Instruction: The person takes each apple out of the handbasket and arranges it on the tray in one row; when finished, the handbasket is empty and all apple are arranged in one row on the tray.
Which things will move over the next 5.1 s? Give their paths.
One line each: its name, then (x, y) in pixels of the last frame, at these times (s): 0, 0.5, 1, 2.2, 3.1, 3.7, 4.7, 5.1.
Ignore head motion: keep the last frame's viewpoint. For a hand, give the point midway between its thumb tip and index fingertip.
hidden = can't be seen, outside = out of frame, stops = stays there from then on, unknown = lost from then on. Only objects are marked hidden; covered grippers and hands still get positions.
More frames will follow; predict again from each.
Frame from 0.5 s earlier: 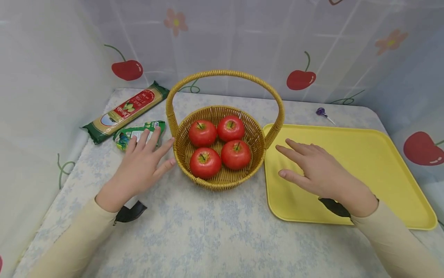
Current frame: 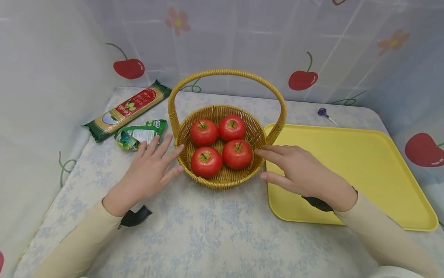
right hand: (260, 164) (233, 166) (218, 166) (204, 164) stops

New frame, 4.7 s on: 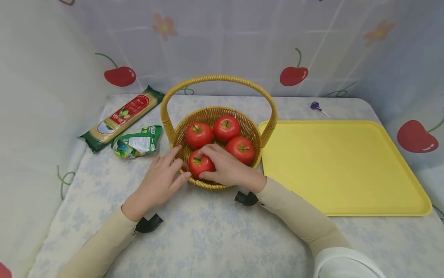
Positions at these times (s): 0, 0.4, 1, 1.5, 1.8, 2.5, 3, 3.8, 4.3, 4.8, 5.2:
red apple: (202, 164) (202, 165) (201, 165) (201, 165) (201, 166) (202, 165) (202, 166) (229, 157) (257, 160) (286, 156) (291, 148)
right hand: (200, 168) (200, 169) (200, 170) (199, 169) (198, 169) (201, 171) (201, 172) (228, 163) (258, 167) (287, 162) (294, 151)

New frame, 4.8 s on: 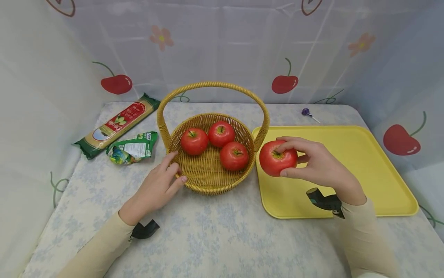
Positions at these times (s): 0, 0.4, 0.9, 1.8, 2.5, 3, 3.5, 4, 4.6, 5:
red apple: (278, 158) (283, 151) (280, 146) (273, 147) stops
right hand: (279, 164) (286, 154) (281, 146) (273, 147) (272, 150) (273, 148) (275, 146) (282, 142) (284, 141) (277, 149)

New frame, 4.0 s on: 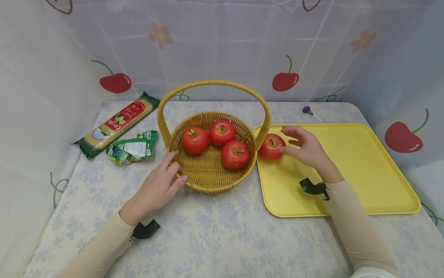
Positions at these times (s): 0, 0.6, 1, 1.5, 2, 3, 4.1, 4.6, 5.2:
red apple: (236, 155) (236, 155) (236, 155) (236, 155) (236, 155) (233, 156) (225, 158) stops
right hand: (283, 140) (285, 139) (278, 148) (260, 164) (236, 159) (231, 160) (222, 162) (222, 164) (226, 163)

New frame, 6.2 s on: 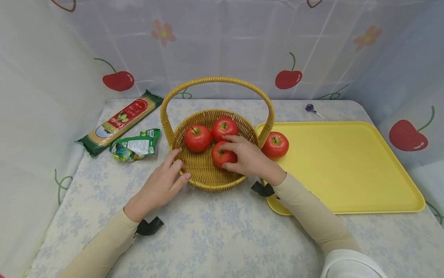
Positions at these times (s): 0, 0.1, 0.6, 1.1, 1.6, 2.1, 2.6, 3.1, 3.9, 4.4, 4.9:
red apple: (225, 155) (225, 155) (224, 155) (224, 155) (225, 158) (224, 158) (224, 158) (224, 158) (227, 156) (232, 152) (238, 149)
right hand: (222, 159) (222, 158) (223, 157) (222, 159) (225, 161) (223, 164) (223, 165) (222, 164) (224, 162) (229, 157) (236, 155)

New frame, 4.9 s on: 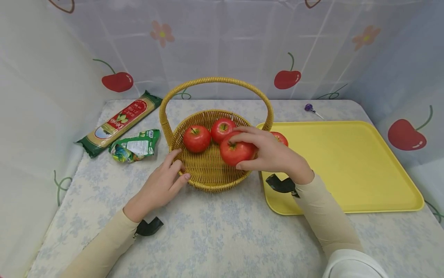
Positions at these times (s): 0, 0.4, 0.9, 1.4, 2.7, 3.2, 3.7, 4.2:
red apple: (237, 149) (244, 149) (257, 151) (285, 153) (309, 142) (306, 147) stops
right hand: (235, 155) (242, 156) (257, 158) (285, 159) (309, 141) (304, 146) (305, 145) (308, 147)

